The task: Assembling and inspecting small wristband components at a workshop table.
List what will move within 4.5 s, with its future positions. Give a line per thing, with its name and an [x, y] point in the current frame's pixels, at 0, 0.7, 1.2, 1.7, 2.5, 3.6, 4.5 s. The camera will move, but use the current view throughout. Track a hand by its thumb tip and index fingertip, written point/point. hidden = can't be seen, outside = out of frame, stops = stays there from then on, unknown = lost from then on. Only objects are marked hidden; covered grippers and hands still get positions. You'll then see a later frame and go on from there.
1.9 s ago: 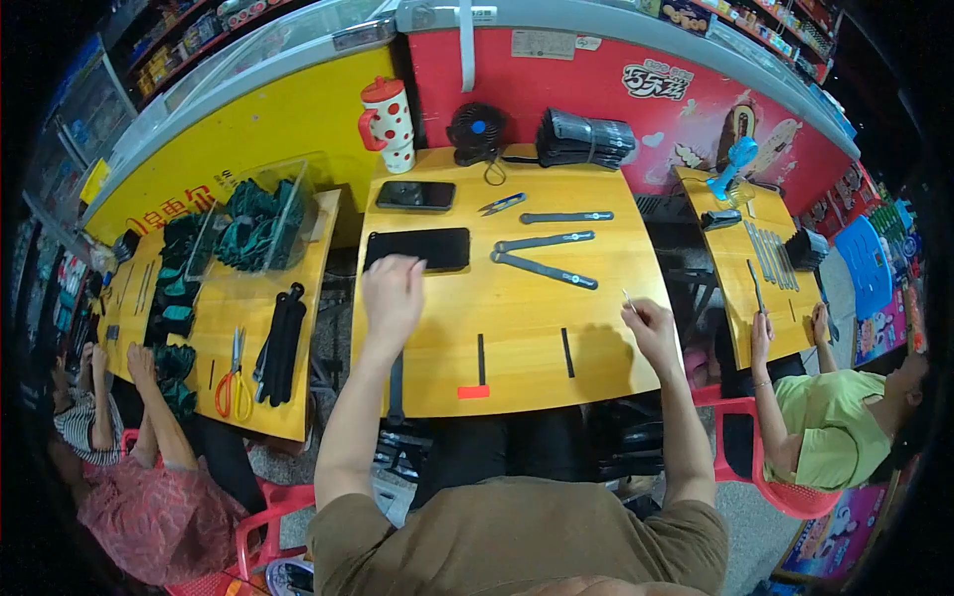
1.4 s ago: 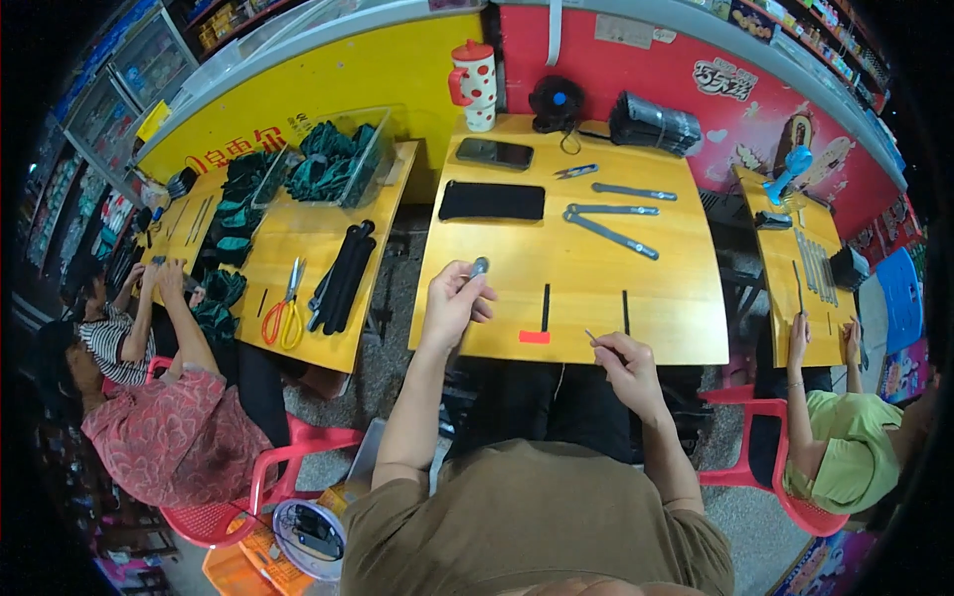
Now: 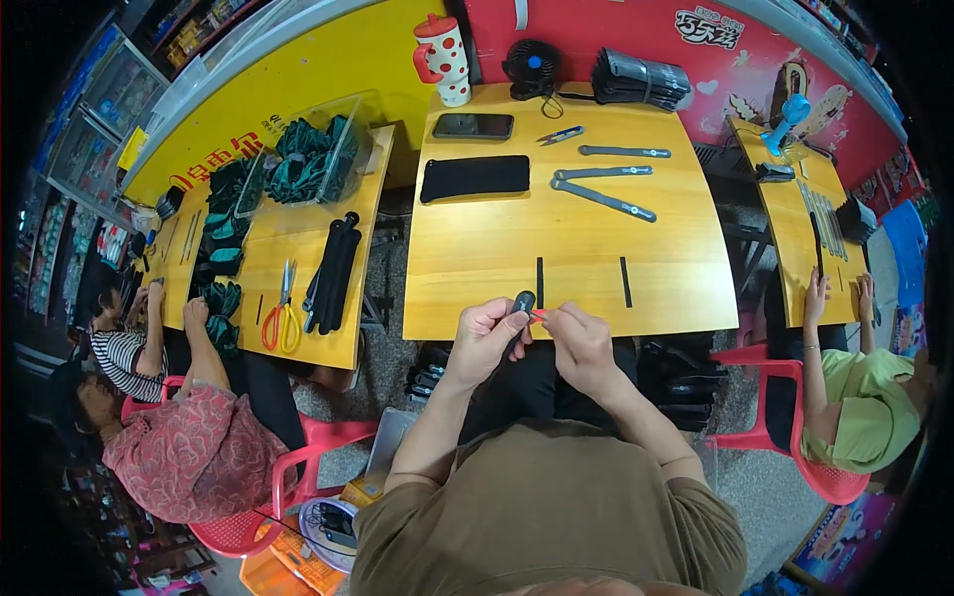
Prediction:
gray wristband strap with logo: [604, 200] [604, 200] [604, 200] [604, 200] [604, 200] [617, 204] [621, 216]
gray wristband strap with logo: hidden hidden hidden hidden hidden [729, 259] [674, 221]
stack of gray wristband straps: [517, 322] [532, 345] [541, 315] [538, 322] [491, 298] [451, 277] [451, 277]
metal threading needle: [538, 316] [543, 328] [547, 338] [543, 369] hidden [786, 255] hidden
left hand: [523, 312]/[531, 324] [534, 344]/[532, 353] [540, 323]/[549, 313] [536, 318]/[548, 311] [477, 269]/[495, 270] [587, 216]/[597, 195] [590, 228]/[598, 208]
right hand: [555, 332]/[547, 320] [550, 355]/[550, 368] [561, 340]/[570, 313] [557, 332]/[554, 322] [519, 344]/[524, 338] [765, 261]/[765, 262] [718, 231]/[719, 234]

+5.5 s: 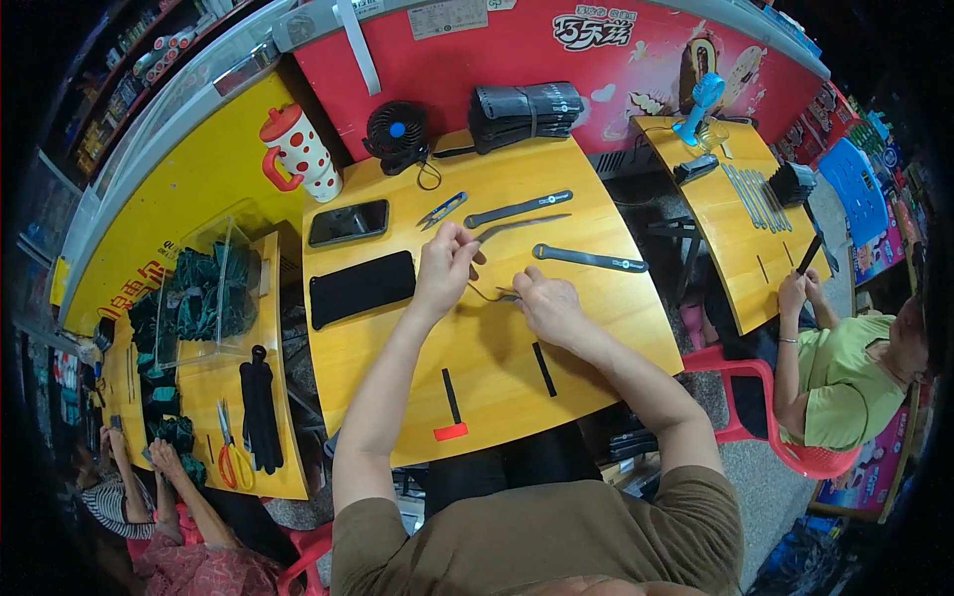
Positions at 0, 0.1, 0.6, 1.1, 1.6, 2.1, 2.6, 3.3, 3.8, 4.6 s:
gray wristband strap with logo: [517, 223] [478, 201] [505, 141] [526, 184] [527, 178] [516, 185] stops
gray wristband strap with logo: [510, 295] [502, 293] [599, 282] [582, 220] [581, 224] [568, 235] [563, 226] [579, 227] [583, 233] [566, 234]
gray wristband strap with logo: [590, 259] [590, 259] [590, 259] [590, 259] [590, 259] [590, 259] [590, 259] [570, 261] [566, 270] [565, 276]
left hand: [477, 242]/[472, 245] [456, 224]/[452, 222] [478, 154]/[481, 157] [507, 186]/[504, 183] [491, 200]/[487, 189] [310, 377]/[306, 371] [323, 418]/[320, 412] [511, 261]/[509, 258] [550, 249]/[545, 237] [536, 256]/[530, 251]
right hand: [522, 300]/[524, 293] [522, 301]/[524, 294] [620, 274]/[614, 264] [605, 224]/[602, 217] [600, 226]/[597, 222] [573, 230]/[573, 219] [573, 219]/[577, 214] [565, 259]/[568, 260] [563, 270]/[568, 264] [558, 285]/[555, 282]

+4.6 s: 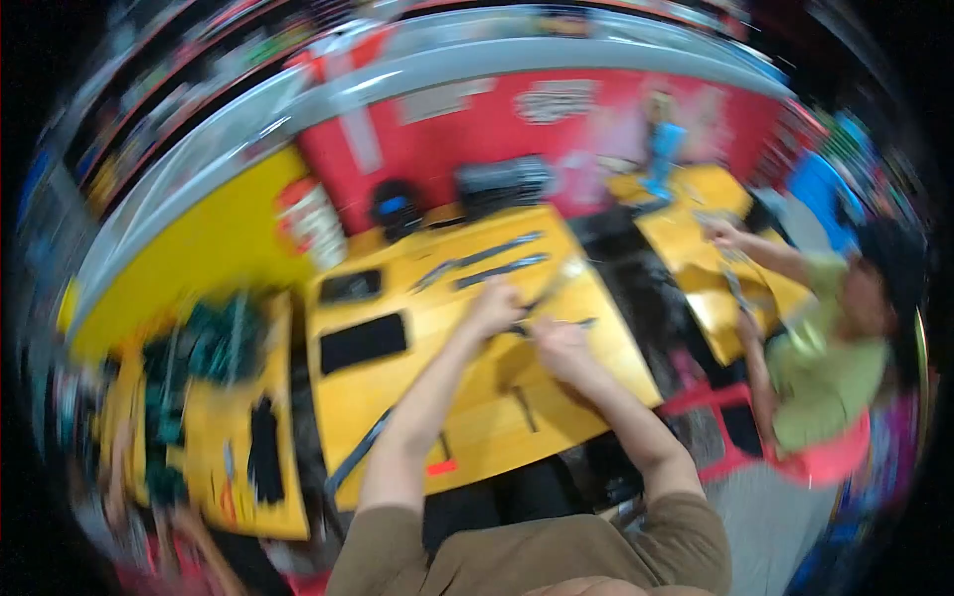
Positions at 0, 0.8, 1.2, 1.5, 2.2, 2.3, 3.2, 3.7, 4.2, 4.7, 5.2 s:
gray wristband strap with logo: [547, 292] [577, 245] [538, 290] stops
gray wristband strap with logo: [546, 328] [589, 371] [559, 331] [553, 310] stops
stack of gray wristband straps: [358, 451] hidden hidden hidden [364, 462] [362, 466] [424, 492] [428, 488] [433, 459] [457, 474] [445, 474]
metal threading needle: hidden [544, 397] [532, 401] [523, 404] [505, 410] [507, 425] [433, 458] [439, 458] [449, 459] [457, 471] [465, 484]
left hand: [522, 313]/[516, 309] [550, 265]/[552, 260] [497, 299]/[496, 294] [485, 301]/[480, 291] [392, 409]/[379, 406] [388, 410]/[378, 410] [414, 457]/[430, 453] [420, 455]/[435, 453] [438, 462]/[448, 468] [452, 479]/[460, 486] [442, 482]/[451, 469]
right hand: [541, 337]/[539, 335] [570, 396]/[569, 387] [572, 335]/[573, 329] [536, 315]/[542, 305] [515, 415]/[513, 409] [520, 432]/[516, 428] [454, 464]/[452, 461] [459, 463]/[456, 461] [476, 474]/[462, 460] [468, 480]/[474, 489] [465, 480]/[459, 462]

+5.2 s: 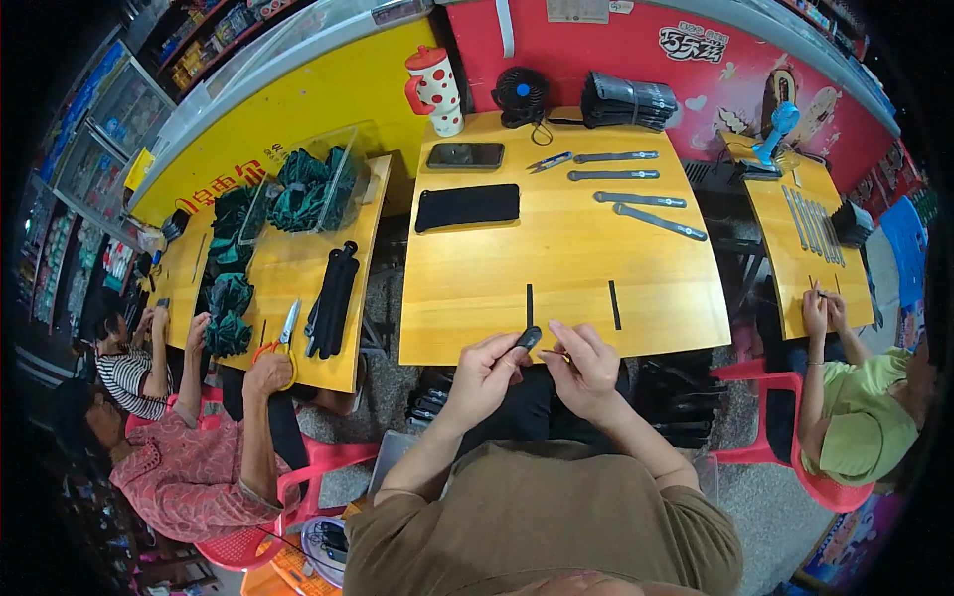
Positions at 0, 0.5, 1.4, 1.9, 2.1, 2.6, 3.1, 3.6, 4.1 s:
gray wristband strap with logo: hidden hidden [541, 329] [626, 256] [648, 251] [658, 243] stops
stack of gray wristband straps: [525, 343] [527, 332] [301, 346] [489, 347] [499, 342] [501, 338] [504, 350] [500, 362] [511, 329]
metal threading needle: [549, 352] [531, 371] hidden hidden hidden hidden [537, 330] [526, 333] [529, 337]
left hand: [520, 350]/[531, 340] [520, 337]/[535, 330] [251, 316]/[266, 312] [513, 287]/[526, 287] [516, 281]/[528, 288] [503, 279]/[515, 288] [506, 304]/[526, 308] [505, 316]/[523, 322] [513, 331]/[525, 341]
right hand: [546, 350]/[552, 324] [534, 341]/[537, 336] [614, 401]/[634, 399] [692, 261]/[692, 265] [694, 257]/[695, 259] [702, 256]/[709, 257] [551, 341]/[547, 334] [538, 340]/[533, 335] [545, 352]/[537, 341]

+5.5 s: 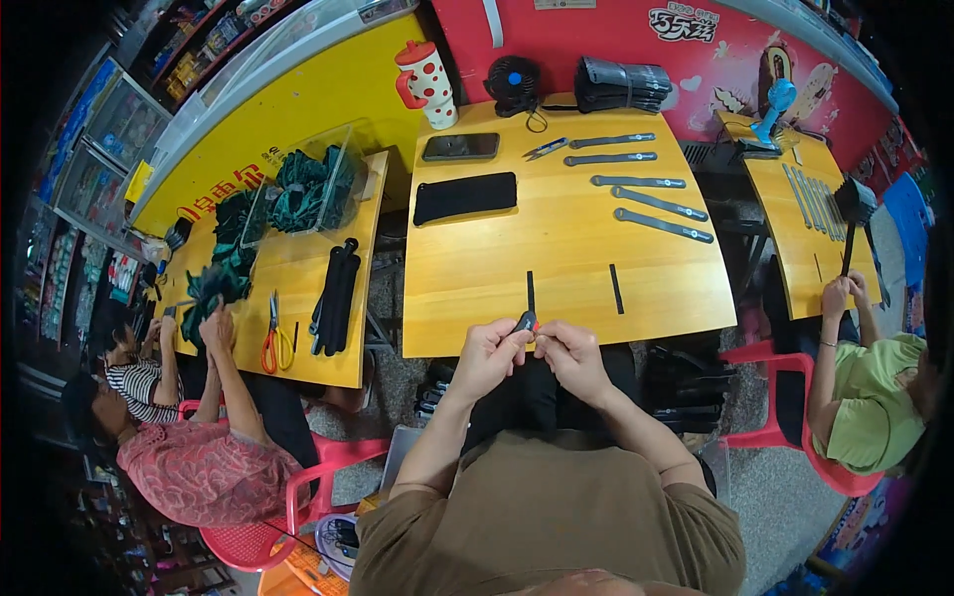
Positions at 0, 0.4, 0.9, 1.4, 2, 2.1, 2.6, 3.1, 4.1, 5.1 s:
gray wristband strap with logo: hidden hidden hidden hidden hidden hidden [486, 392] [667, 269] stops
stack of gray wristband straps: [523, 326] [522, 331] [470, 350] [519, 327] [494, 370] [498, 368] [365, 316] [424, 331] [501, 361] [509, 333]
metal threading needle: [535, 334] hidden hidden hidden [517, 375] [513, 375] hidden hidden [518, 319] [528, 342]
left hand: [526, 332]/[532, 344] [524, 337]/[525, 349] [472, 349]/[477, 357] [515, 328]/[534, 335] [507, 329]/[517, 338] [505, 325]/[515, 334] [319, 279]/[332, 275] [393, 269]/[409, 274] [499, 318]/[520, 320] [506, 334]/[517, 341]
right hand: [544, 345]/[538, 338] [544, 336]/[542, 330] [751, 314]/[749, 334] [529, 330]/[527, 307] [517, 349]/[518, 342] [513, 353]/[518, 346] [572, 444]/[579, 439] [718, 269]/[719, 272] [539, 336]/[532, 326] [540, 352]/[528, 342]

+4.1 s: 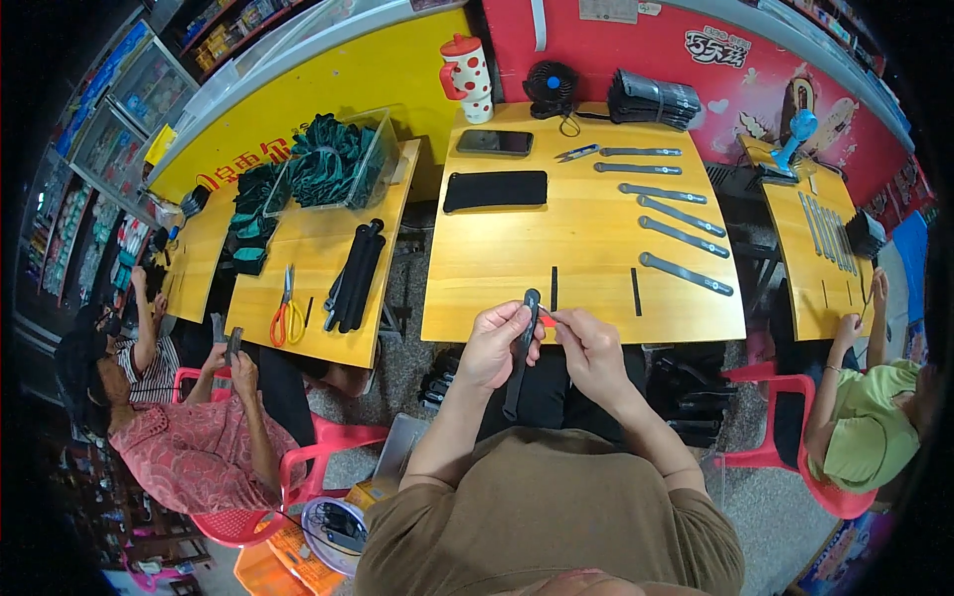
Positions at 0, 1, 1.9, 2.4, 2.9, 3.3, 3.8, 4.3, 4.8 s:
stack of gray wristband straps: [522, 350] [532, 323] [554, 322] [566, 337] [543, 323] [538, 320] [522, 351] [428, 306] [529, 309]
metal threading needle: [543, 310] [550, 333] hidden hidden hidden hidden [542, 356] [532, 476] [541, 367]
left hand: [524, 307]/[543, 311] [530, 323]/[538, 331] [556, 330]/[556, 343] [559, 344]/[554, 353] [544, 324]/[558, 335] [538, 324]/[552, 332] [528, 319]/[542, 328] [373, 261]/[383, 266] [533, 307]/[547, 303]
right hand: [561, 328]/[555, 318] [561, 344]/[551, 332] [577, 336]/[568, 332] [614, 317]/[610, 320] [559, 330]/[554, 313] [553, 325]/[547, 308] [540, 330]/[534, 320] [514, 424]/[517, 426] [545, 333]/[552, 326]

